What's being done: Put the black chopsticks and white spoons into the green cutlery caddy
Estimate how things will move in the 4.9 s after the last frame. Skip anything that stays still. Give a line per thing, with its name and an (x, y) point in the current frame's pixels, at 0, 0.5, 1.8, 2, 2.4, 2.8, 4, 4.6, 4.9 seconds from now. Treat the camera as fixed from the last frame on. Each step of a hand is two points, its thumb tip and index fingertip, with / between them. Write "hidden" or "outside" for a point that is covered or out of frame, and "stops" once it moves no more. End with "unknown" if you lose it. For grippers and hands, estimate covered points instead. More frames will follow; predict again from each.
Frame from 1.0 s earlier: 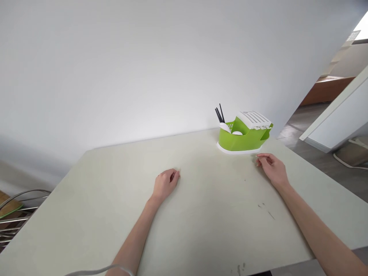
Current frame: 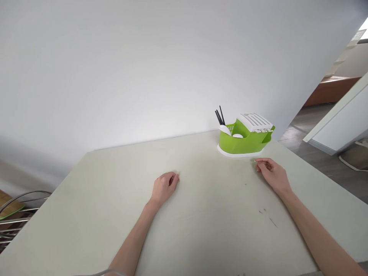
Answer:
right hand: (260, 164)/(256, 162) (259, 164)/(255, 162) (258, 165)/(255, 163) (258, 165)/(255, 163) (258, 165)/(254, 163) (258, 165)/(254, 163) (258, 164)/(257, 161) (254, 160)/(262, 142) (254, 154)/(258, 143)

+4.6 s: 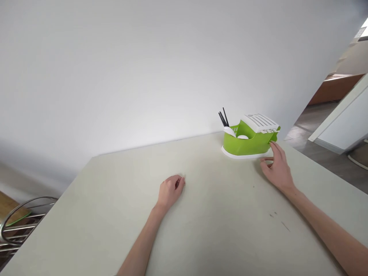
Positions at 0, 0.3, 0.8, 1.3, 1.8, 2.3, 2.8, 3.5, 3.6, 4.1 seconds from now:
green cutlery caddy: (250, 140) (249, 139) (235, 150) (212, 172) (211, 172) (214, 173) (218, 174) stops
bunch of black chopsticks: (224, 120) (224, 120) (224, 120) (224, 120) (224, 120) (224, 120) (175, 148) (174, 148) (174, 148) (171, 144)
left hand: (182, 178)/(181, 188) (182, 179)/(181, 188) (181, 177)/(182, 185) (175, 172)/(178, 178) (175, 171)/(178, 177) (160, 148)/(171, 151) (180, 142)/(181, 146) (183, 140)/(185, 148) (183, 139)/(185, 148) (176, 132)/(179, 142)
right hand: (261, 161)/(269, 142) (260, 154)/(264, 143) (244, 168)/(246, 162) (228, 194)/(226, 185) (231, 193)/(226, 182) stops

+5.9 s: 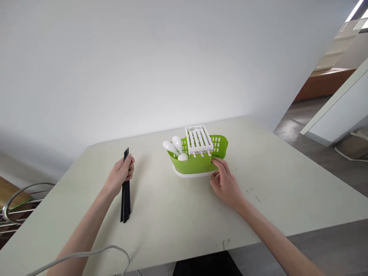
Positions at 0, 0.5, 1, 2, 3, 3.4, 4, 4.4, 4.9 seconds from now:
bunch of black chopsticks: (125, 188) (124, 195) (121, 200) (125, 200) (115, 204) (113, 206) (115, 206) (117, 199) (117, 199)
left hand: (133, 154)/(133, 163) (136, 163)/(139, 168) (133, 167)/(135, 164) (130, 167)/(127, 162) (133, 185)/(129, 174) (134, 177)/(129, 166) (136, 176)/(135, 166) (156, 172)/(149, 157) (187, 161)/(175, 133)

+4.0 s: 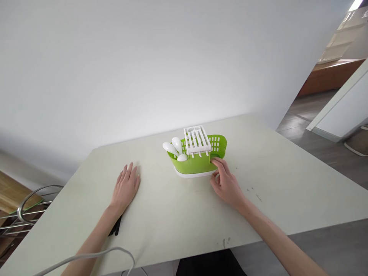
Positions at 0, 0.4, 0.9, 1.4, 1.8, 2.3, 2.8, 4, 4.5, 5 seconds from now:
pair of white spoons: (179, 150) (179, 150) (179, 150) (181, 146) (180, 144) (181, 144) (174, 130) (135, 176) (134, 181) (135, 190)
left hand: (139, 177)/(138, 167) (157, 173)/(151, 159) (187, 162)/(175, 134) (181, 144)/(181, 140) (180, 141)/(178, 144) (182, 141)/(179, 144) (169, 125)/(168, 127) (134, 172)/(131, 175) (135, 172)/(133, 177) (143, 172)/(141, 176)

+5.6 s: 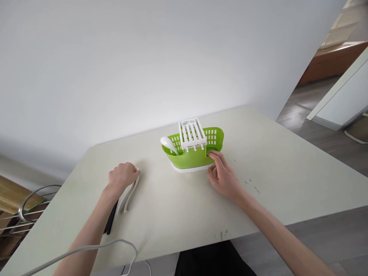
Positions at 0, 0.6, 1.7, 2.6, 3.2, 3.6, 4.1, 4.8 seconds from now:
single white spoon: (168, 144) (168, 144) (168, 144) (170, 144) (166, 142) (145, 140) (146, 171) (141, 191)
left hand: (137, 174)/(136, 176) (140, 173)/(133, 179) (155, 151)/(152, 149) (170, 147)/(172, 139) (165, 146)/(166, 136) (141, 135)/(135, 122) (151, 163)/(150, 153) (146, 181)/(148, 174)

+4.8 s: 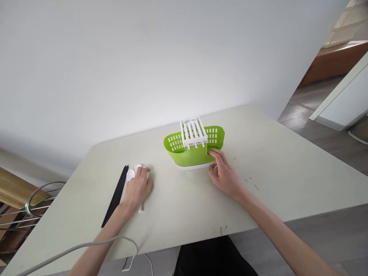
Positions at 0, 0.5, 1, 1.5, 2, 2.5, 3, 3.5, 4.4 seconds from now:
green cutlery caddy: (194, 146) (194, 146) (194, 146) (194, 146) (193, 144) (161, 143) (133, 140) (124, 143) (124, 143)
left hand: (147, 178)/(149, 172) (145, 179)/(145, 174) (147, 180)/(148, 174) (182, 159)/(182, 146) (193, 147)/(198, 133) (159, 141)/(154, 132) (128, 138)/(121, 130) (126, 144)/(121, 134) (173, 173)/(175, 171)
right hand: (212, 167)/(206, 155) (212, 166)/(207, 154) (212, 167)/(207, 154) (211, 167)/(206, 154) (211, 167)/(210, 149) (211, 168)/(210, 154) (211, 170)/(207, 157) (210, 169)/(207, 159) (209, 167)/(207, 167)

